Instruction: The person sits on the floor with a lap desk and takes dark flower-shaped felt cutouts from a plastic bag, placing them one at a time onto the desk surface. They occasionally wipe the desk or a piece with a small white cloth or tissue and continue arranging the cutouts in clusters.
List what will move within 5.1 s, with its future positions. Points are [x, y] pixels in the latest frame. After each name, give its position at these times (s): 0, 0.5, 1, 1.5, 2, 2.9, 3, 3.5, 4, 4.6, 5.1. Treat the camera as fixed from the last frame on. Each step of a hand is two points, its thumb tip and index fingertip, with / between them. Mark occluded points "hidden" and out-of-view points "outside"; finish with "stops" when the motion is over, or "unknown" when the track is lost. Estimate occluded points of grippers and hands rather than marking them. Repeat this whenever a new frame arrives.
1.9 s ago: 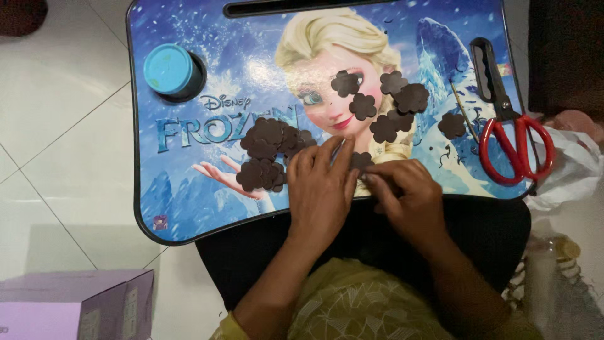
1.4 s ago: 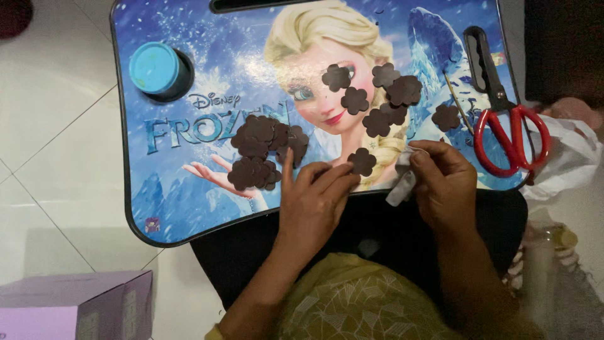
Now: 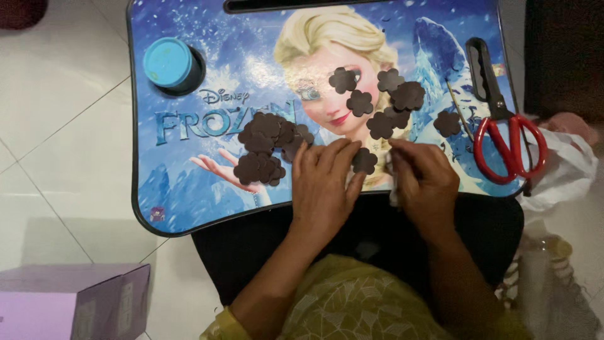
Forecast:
small white cloth: [392, 179] [391, 192] [390, 192] hidden hidden [391, 198] [392, 196] [397, 194] [403, 198] [409, 203] [602, 297]
dark flower cutout: [363, 161] [362, 105] [366, 112] stops
dark flower cutout: hidden hidden hidden [329, 149] [358, 170] [359, 173] [369, 163] [365, 171] [365, 172] [381, 128] [381, 131]
left hand: [362, 175]/[355, 146] [370, 134]/[359, 99] [278, 134]/[262, 117] [324, 143]/[320, 134] [350, 185]/[353, 168] [356, 179]/[358, 164] [358, 176]/[362, 164] [354, 200]/[357, 179] [356, 205]/[358, 182] [384, 176]/[375, 139] [275, 169]/[265, 149]
right hand: [395, 157]/[396, 143] [388, 171]/[390, 160] [386, 170]/[388, 158] [384, 175]/[388, 160] [383, 174]/[384, 165] [393, 168]/[395, 160] [393, 166]/[395, 160] [397, 167]/[401, 157] [372, 187]/[372, 176] [423, 185]/[424, 177] [589, 297]/outside

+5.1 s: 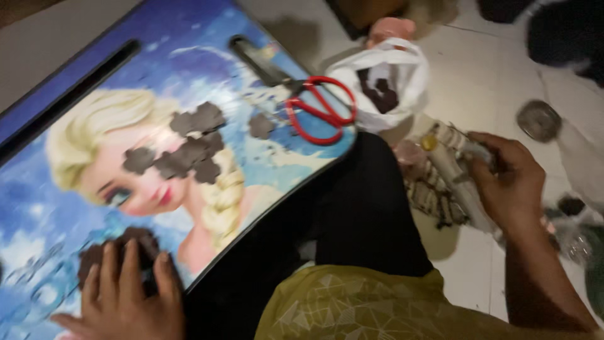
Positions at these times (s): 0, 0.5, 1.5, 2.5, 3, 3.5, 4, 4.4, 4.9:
small white cloth: [478, 151] [443, 151] hidden [316, 183] [256, 196] [249, 192] [240, 188] [283, 194] [299, 174]
dark flower cutout: hidden hidden hidden [242, 194] [243, 193] [242, 194] [239, 190] [255, 198] [275, 202]
clear plastic bottle with yellow cap: [413, 154] [413, 154] [431, 148] [384, 144] stops
left hand: [160, 259]/[130, 254] [164, 261]/[145, 252] [186, 241]/[167, 236] [240, 209]/[227, 187] [237, 203]/[232, 189] [233, 205]/[232, 188] [233, 203]/[231, 186] [236, 206]/[229, 189] [269, 210]/[259, 201]
right hand: [471, 157]/[474, 138] [437, 146]/[439, 138] [478, 153]/[488, 152] [326, 177]/[320, 168] [272, 205]/[251, 198] [262, 194]/[250, 184] [255, 207]/[231, 197] [279, 180]/[272, 179] [296, 144]/[290, 139]

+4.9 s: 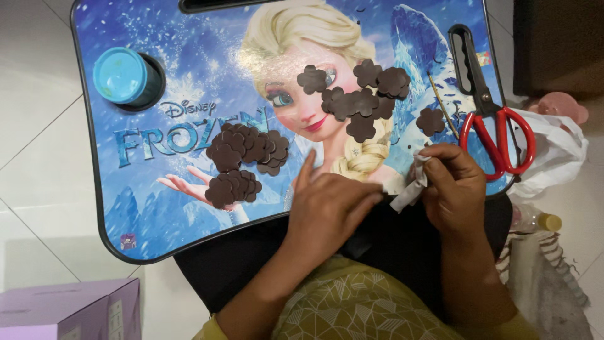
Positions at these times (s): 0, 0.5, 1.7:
small white cloth: [412, 187] [396, 189] hidden
dark flower cutout: [387, 198] [347, 160] [348, 159]
left hand: [376, 201]/[374, 188] [340, 182]/[338, 159] [352, 188]/[346, 161]
right hand: [430, 161]/[427, 153] [396, 164]/[393, 156] [357, 148]/[358, 142]

